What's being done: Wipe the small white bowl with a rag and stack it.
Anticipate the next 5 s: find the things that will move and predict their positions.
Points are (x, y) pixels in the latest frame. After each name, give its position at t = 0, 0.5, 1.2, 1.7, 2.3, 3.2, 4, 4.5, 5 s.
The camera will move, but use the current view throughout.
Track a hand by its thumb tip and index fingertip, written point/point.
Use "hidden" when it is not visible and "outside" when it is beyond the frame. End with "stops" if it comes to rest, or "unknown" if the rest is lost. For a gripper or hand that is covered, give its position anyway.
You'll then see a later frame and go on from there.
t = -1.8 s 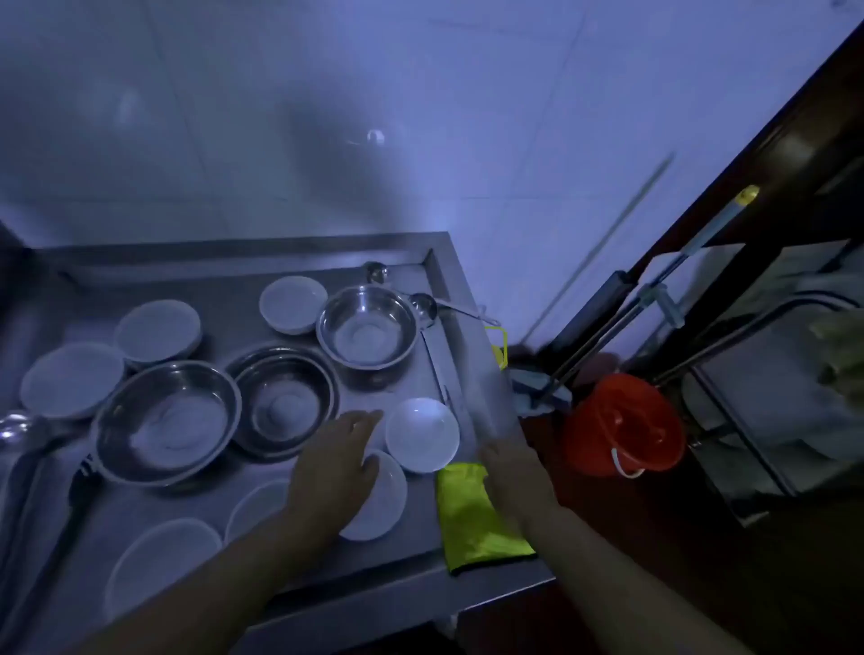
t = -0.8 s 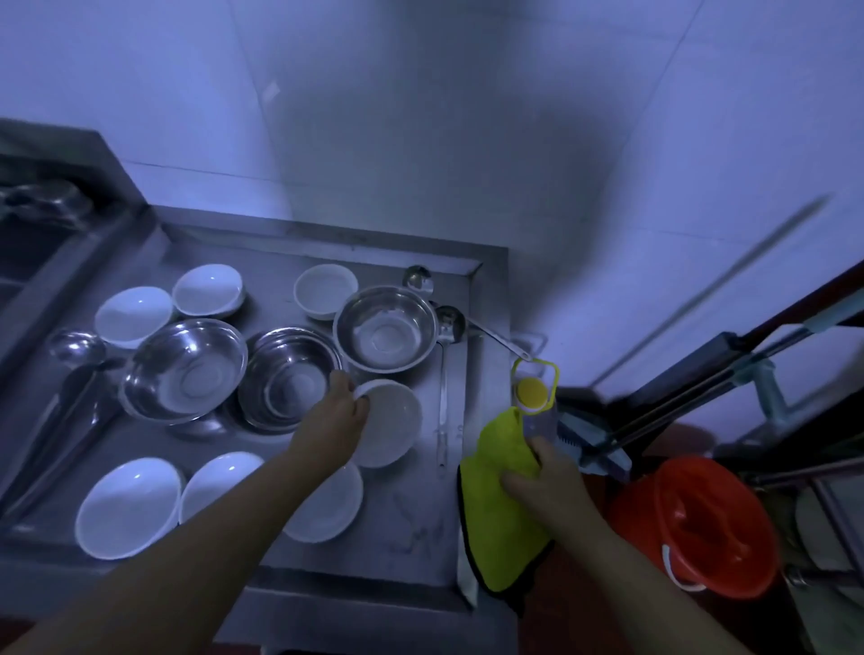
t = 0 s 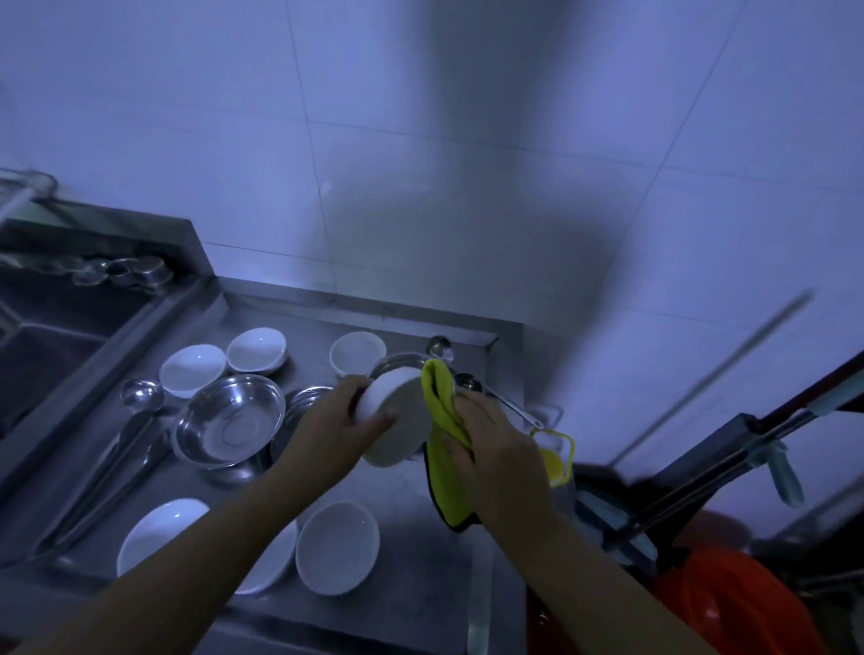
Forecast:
yellow-green rag with black trim: (445, 446) (375, 451) (360, 408) (328, 409) (384, 398) (496, 353) (483, 364) (487, 334) (482, 362)
small white bowl: (396, 417) (360, 402) (341, 390) (355, 347) (399, 331) (451, 350) (436, 317) (426, 351) (417, 373)
left hand: (393, 409)/(381, 391) (336, 366)/(345, 383) (319, 346)/(370, 320) (316, 320)/(347, 289) (345, 332)/(377, 284) (429, 319)/(469, 281) (402, 314)/(403, 278) (406, 311)/(438, 280) (407, 336)/(440, 311)
right hand: (447, 428)/(453, 399) (365, 452)/(374, 399) (360, 449)/(363, 404) (299, 406)/(302, 345) (353, 394)/(350, 355) (462, 380)/(450, 382) (423, 366)/(401, 340) (464, 359)/(428, 338) (441, 407)/(420, 408)

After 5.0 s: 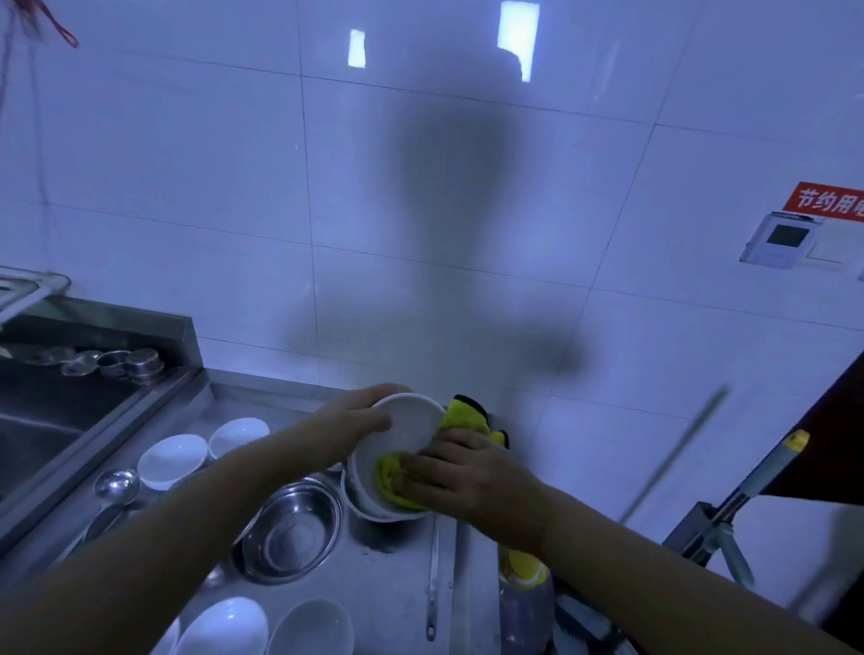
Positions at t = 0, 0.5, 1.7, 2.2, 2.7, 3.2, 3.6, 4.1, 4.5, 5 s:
yellow-green rag with black trim: (452, 439) (472, 447) (459, 445) (457, 442) (428, 417) (449, 424) (476, 450) (489, 446) (484, 507) (527, 581)
small white bowl: (401, 450) (413, 429) (420, 391) (422, 387) (412, 392) (428, 388) (450, 389) (455, 455) (465, 496) (459, 611)
left hand: (395, 419)/(420, 399) (377, 488)/(391, 472) (391, 391)/(408, 386) (394, 387)/(413, 379) (403, 385)/(418, 384) (404, 391)/(418, 388) (404, 390)/(425, 384) (428, 430)/(444, 424) (430, 473)/(442, 472) outside
right hand: (420, 479)/(402, 480) (448, 460)/(420, 439) (460, 396)/(448, 359) (460, 389)/(443, 359) (429, 394)/(414, 357) (459, 401)/(441, 365) (501, 398)/(493, 361) (465, 396)/(436, 382) (480, 436)/(456, 426) (534, 521)/(516, 506)

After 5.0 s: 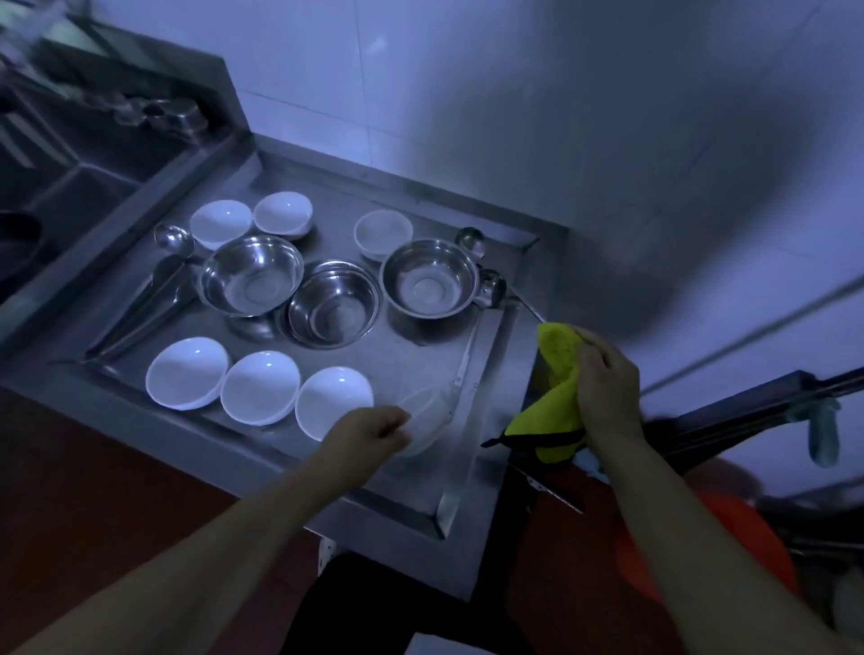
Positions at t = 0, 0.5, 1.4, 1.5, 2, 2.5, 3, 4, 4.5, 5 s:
yellow-green rag with black trim: (552, 402) (548, 422) (488, 412) (486, 407) (443, 366) (448, 122) (417, 144) (494, 104) (535, 102) (532, 105)
small white bowl: (419, 420) (414, 464) (362, 445) (362, 445) (362, 445) (362, 445) hidden hidden hidden hidden
small white bowl: (333, 402) (333, 402) (330, 392) (329, 374) (340, 251) (316, 104) (332, 72) outside (408, 13) (411, 38)
left hand: (401, 432)/(404, 437) (404, 516)/(405, 515) (328, 422)/(325, 412) (325, 405)/(324, 399) (351, 294)/(342, 251) (287, 70)/(323, 59) outside/(320, 15) outside (370, 28)/outside (374, 3)/outside
right hand: (582, 347)/(564, 326) (568, 365)/(552, 351) (502, 349)/(487, 333) (501, 343)/(487, 329) (453, 298)/(453, 293) (361, 153)/(362, 105) (325, 182)/(288, 146) (351, 96)/(323, 48) (401, 121)/(381, 103) (422, 130)/(413, 131)

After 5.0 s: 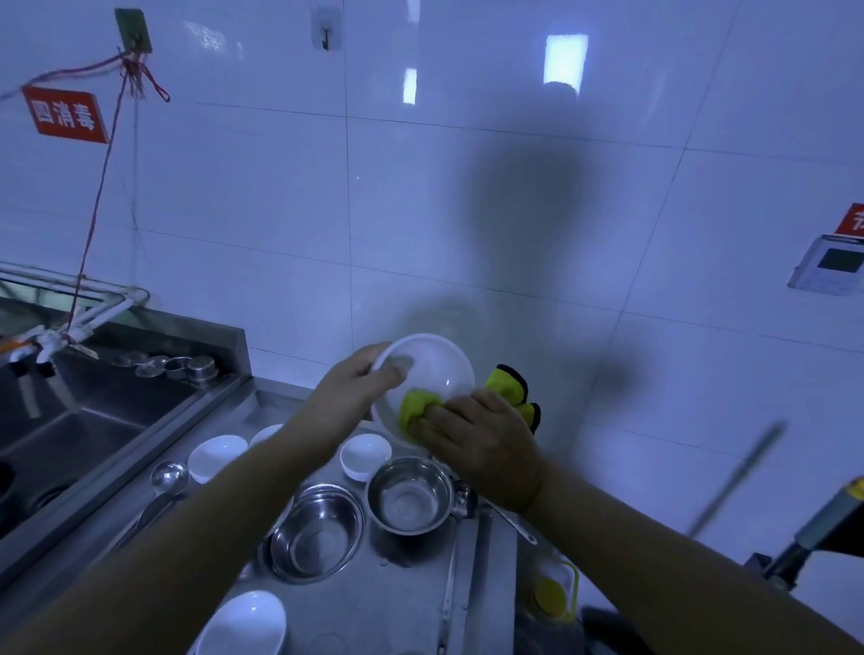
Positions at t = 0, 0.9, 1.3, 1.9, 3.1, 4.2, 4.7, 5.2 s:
yellow-green rag with black trim: (479, 401) (444, 434) (470, 404) (492, 428) (493, 443) (476, 419) (439, 392) (433, 388)
small white bowl: (423, 386) (403, 391) (405, 401) (433, 412) (454, 403) (430, 380) (431, 380) (425, 367)
left hand: (403, 371)/(415, 351) (378, 373)/(389, 345) (385, 374)/(400, 355) (405, 408)/(411, 351) (423, 404)/(439, 391) (399, 385)/(414, 369) (405, 374)/(419, 370) (400, 364)/(415, 364)
right hand: (424, 416)/(418, 415) (404, 444)/(397, 422) (392, 420)/(374, 392) (440, 457)/(433, 451) (497, 370)/(485, 344) (477, 354)/(472, 325) (439, 396)/(416, 376) (422, 391)/(409, 368)

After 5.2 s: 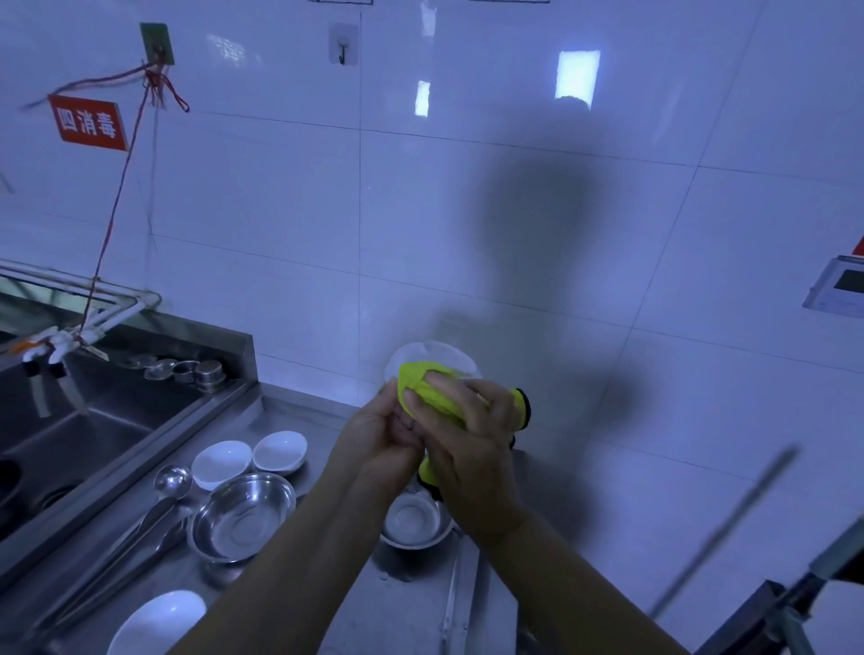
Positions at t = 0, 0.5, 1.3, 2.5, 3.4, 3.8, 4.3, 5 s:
yellow-green rag with black trim: (439, 402) (466, 452) (504, 452) (485, 577) outside outside (359, 641) (312, 600)
small white bowl: (432, 382) (434, 388) (434, 415) (417, 580) outside outside stops
small white bowl: (245, 638) (245, 638) (245, 638) (245, 638) (245, 638) (245, 638) (212, 634) (174, 527)
left hand: (407, 377)/(422, 377) (392, 392)/(413, 370) (416, 450)/(427, 427) (382, 575)/(386, 576) outside outside outside (185, 573)/(174, 527)
right hand: (428, 405)/(415, 381) (498, 386)/(494, 348) (452, 473)/(448, 450) (441, 599)/(436, 602) outside/(475, 628) (419, 617)/(410, 583) (357, 609)/(348, 567) (300, 563)/(309, 520)

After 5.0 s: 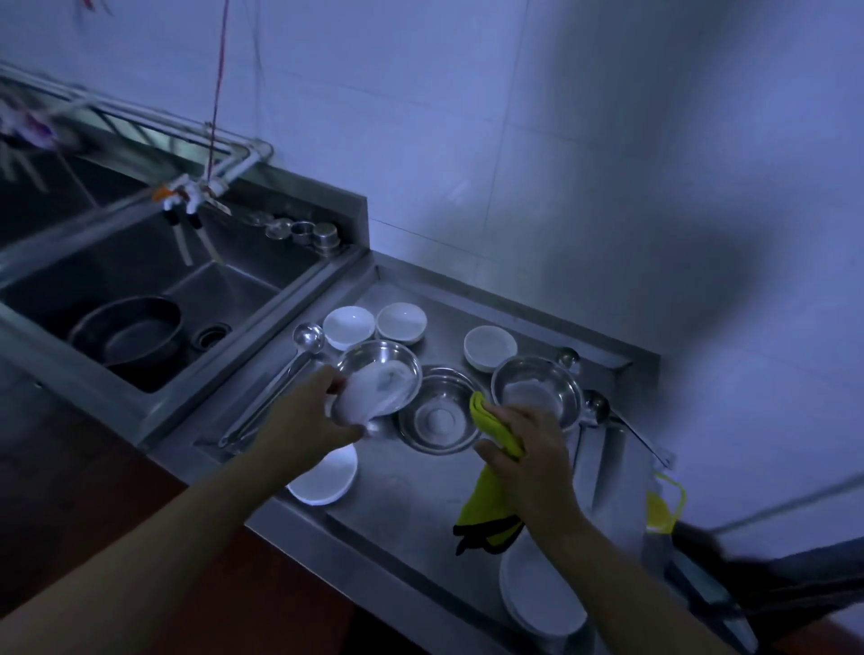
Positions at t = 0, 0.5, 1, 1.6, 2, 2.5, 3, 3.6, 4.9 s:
yellow-green rag with black trim: (491, 479) (436, 386) (419, 360) (361, 321) (368, 327) (387, 335) (383, 330) (355, 369) (397, 381)
small white bowl: (367, 394) (394, 346) (372, 340) (330, 282) (308, 313) (337, 309) (349, 287) (345, 293) (340, 332)
left hand: (366, 432)/(350, 389) (368, 350)/(370, 350) (351, 308)/(368, 304) (317, 279)/(324, 261) (302, 285)/(334, 275) (320, 286)/(353, 273) (329, 278)/(348, 253) (332, 269)/(350, 248) (325, 351)/(340, 352)
right hand: (475, 443)/(484, 405) (382, 391)/(379, 358) (384, 391)/(373, 377) (318, 317)/(317, 312) (334, 339)/(329, 339) (343, 339)/(340, 336) (344, 326)/(338, 313) (325, 355)/(335, 323) (375, 382)/(371, 339)

